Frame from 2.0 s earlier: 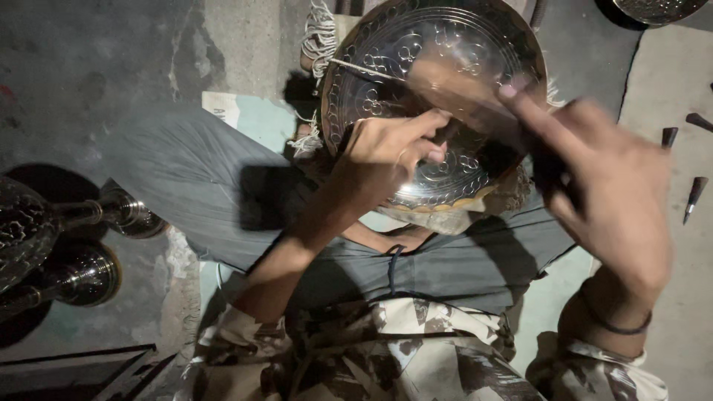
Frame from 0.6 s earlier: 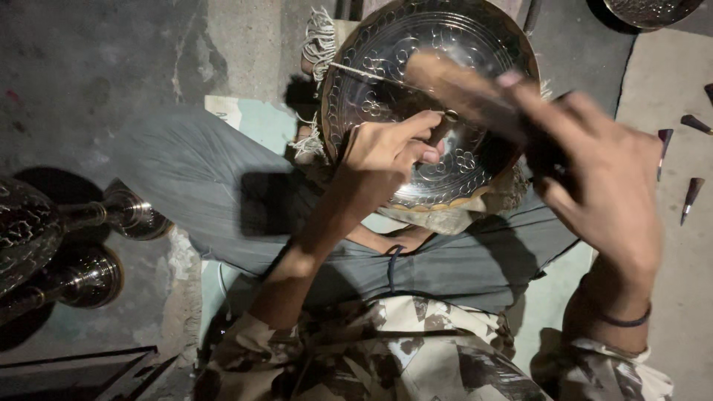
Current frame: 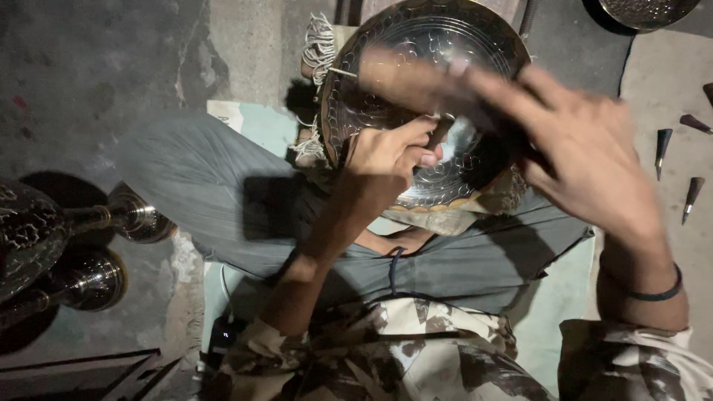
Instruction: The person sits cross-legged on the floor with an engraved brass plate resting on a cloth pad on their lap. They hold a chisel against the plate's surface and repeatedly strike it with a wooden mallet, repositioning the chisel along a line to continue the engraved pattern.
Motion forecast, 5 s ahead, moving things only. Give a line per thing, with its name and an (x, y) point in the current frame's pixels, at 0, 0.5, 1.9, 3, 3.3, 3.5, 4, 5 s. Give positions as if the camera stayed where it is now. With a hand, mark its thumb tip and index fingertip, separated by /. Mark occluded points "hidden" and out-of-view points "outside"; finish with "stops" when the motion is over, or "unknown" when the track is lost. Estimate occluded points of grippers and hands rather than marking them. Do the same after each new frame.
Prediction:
flat wooden mallet stick: (448, 98) (424, 114) (507, 144) (611, 146) (627, 93) (525, 99) (431, 114) (520, 27)
short metal engraving chisel: (439, 130) (412, 140) (461, 152) (446, 146) (450, 145) (451, 142) (409, 145) (412, 137)
left hand: (423, 149)/(434, 143) (413, 149)/(414, 148) (424, 162)/(466, 141) (431, 161)/(453, 134) (428, 157)/(451, 136) (426, 150)/(452, 131) (411, 154)/(415, 150) (416, 151)/(414, 147)
right hand: (529, 155)/(469, 74) (524, 129)/(442, 85) (539, 209)/(535, 126) (535, 195)/(631, 154) (566, 169)/(611, 115) (540, 179)/(532, 114) (526, 122)/(449, 84) (518, 132)/(480, 66)

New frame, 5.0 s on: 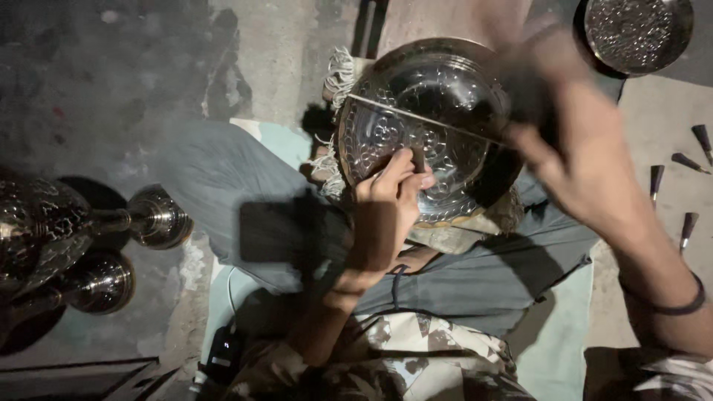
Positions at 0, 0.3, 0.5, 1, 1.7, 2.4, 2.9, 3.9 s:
flat wooden mallet stick: (518, 67) (451, 135) (447, 132) (473, 109) (513, 196) (563, 140) (452, 93) (448, 60)
short metal engraving chisel: (419, 158) (424, 159) (426, 160) (441, 159) (468, 193) (429, 161) (426, 162) (414, 168)
left hand: (422, 170)/(420, 167) (424, 173)/(423, 161) (426, 174)/(426, 154) (434, 175)/(441, 160) (443, 194)/(475, 181) (425, 178)/(430, 154) (421, 178)/(428, 161) (428, 175)/(416, 175)
right hand: (516, 158)/(482, 98) (530, 157)/(463, 110) (536, 142)/(456, 107) (539, 165)/(491, 106) (527, 233)/(567, 185) (531, 185)/(579, 133) (506, 165)/(478, 84) (503, 120)/(475, 30)

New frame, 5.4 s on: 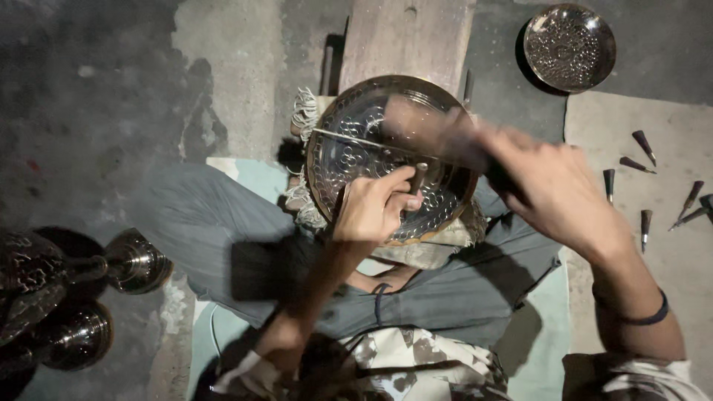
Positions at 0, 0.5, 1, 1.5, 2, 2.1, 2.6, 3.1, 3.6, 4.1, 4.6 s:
flat wooden mallet stick: (449, 136) (490, 196) (481, 229) (512, 174) (396, 125) (397, 156) (391, 155) (384, 115) (389, 133) (463, 155) (499, 182)
short metal engraving chisel: (417, 179) (443, 202) (446, 224) (394, 185) (388, 185) (387, 186) (385, 190) (381, 189) (392, 187) (422, 180) (450, 197)
left hand: (410, 194)/(417, 171) (415, 206)/(444, 188) (420, 219)/(455, 208) (404, 202)/(401, 182) (397, 196)/(395, 195) (397, 196)/(396, 194) (398, 201)/(392, 197) (399, 198)/(387, 197) (404, 195)/(398, 192) (415, 192)/(423, 175) (423, 203)/(454, 183)
right hand: (504, 190)/(464, 114) (497, 239)/(503, 171) (480, 261)/(518, 218) (483, 215)/(522, 167) (441, 160)/(417, 101) (455, 164)/(408, 120) (449, 152)/(392, 115) (434, 150)/(388, 84) (463, 133)/(400, 113) (507, 170)/(479, 113) (508, 228)/(515, 163)

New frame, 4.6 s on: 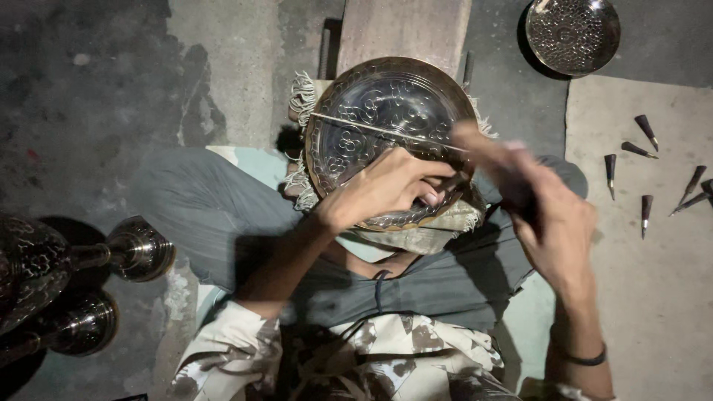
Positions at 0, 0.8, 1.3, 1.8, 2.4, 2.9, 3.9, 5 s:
flat wooden mallet stick: (498, 167) (524, 178) (448, 105) (435, 132) (487, 160) (524, 191) (537, 209) (543, 200)
short metal engraving chisel: (449, 183) (415, 168) (398, 167) (413, 161) (442, 171) (457, 193) (462, 198) (430, 160)
left hand: (422, 189)/(454, 168) (419, 181)/(431, 160) (415, 180)/(402, 165) (415, 176)/(414, 160) (429, 179)/(449, 154) (438, 193)/(465, 180) (444, 200)/(474, 189) (431, 175)/(442, 151)
right hand: (507, 213)/(514, 147) (500, 215)/(537, 168) (477, 145)/(474, 76) (472, 136)/(434, 95) (514, 188)/(518, 127) (519, 228)/(540, 176) (496, 226)/(534, 206) (510, 221)/(551, 192)

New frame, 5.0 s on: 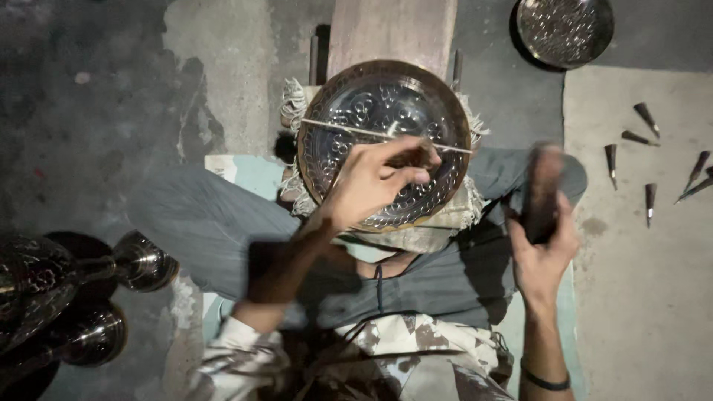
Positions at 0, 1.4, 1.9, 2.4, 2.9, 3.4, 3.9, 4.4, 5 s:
flat wooden mallet stick: (541, 193) (464, 131) (505, 160) (509, 195) (541, 195) (494, 172) (492, 162) (515, 151) (522, 181)
short metal engraving chisel: (423, 158) (432, 161) (458, 175) (462, 184) (467, 187) (459, 185) (458, 179) (451, 173) (460, 181)
left hand: (425, 173)/(436, 149) (421, 168)/(433, 148) (439, 184)/(465, 169) (443, 190)/(473, 178) (446, 190)/(472, 184) (445, 191)/(467, 178) (436, 188)/(457, 178) (422, 176)/(453, 159) (437, 184)/(467, 173)
right hand: (509, 216)/(549, 185) (519, 155)/(499, 93) (515, 199)/(530, 144) (509, 222)/(529, 185) (522, 208)/(561, 181) (511, 210)/(521, 163) (508, 199)/(524, 153) (506, 196)/(520, 146) (510, 213)/(536, 177)

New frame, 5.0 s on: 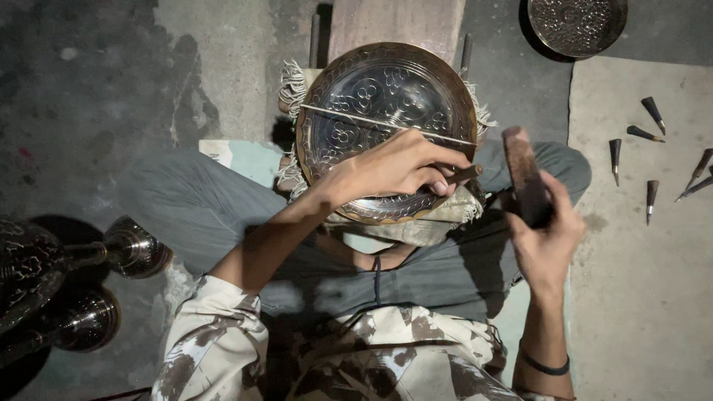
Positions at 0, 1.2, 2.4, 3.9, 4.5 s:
flat wooden mallet stick: (526, 176) (573, 169) (436, 83) (558, 157) (565, 98)
short metal engraving chisel: (462, 175) (412, 146) (424, 142) (463, 167) (447, 145)
left hand: (439, 176)/(470, 166) (424, 162)/(423, 142) (418, 155)/(427, 140) (446, 175)/(474, 159) (430, 155)/(444, 136)
right hand: (511, 208)/(540, 173) (515, 186)/(534, 179) (505, 129)/(458, 70) (526, 202)/(544, 154) (550, 154)/(586, 110)

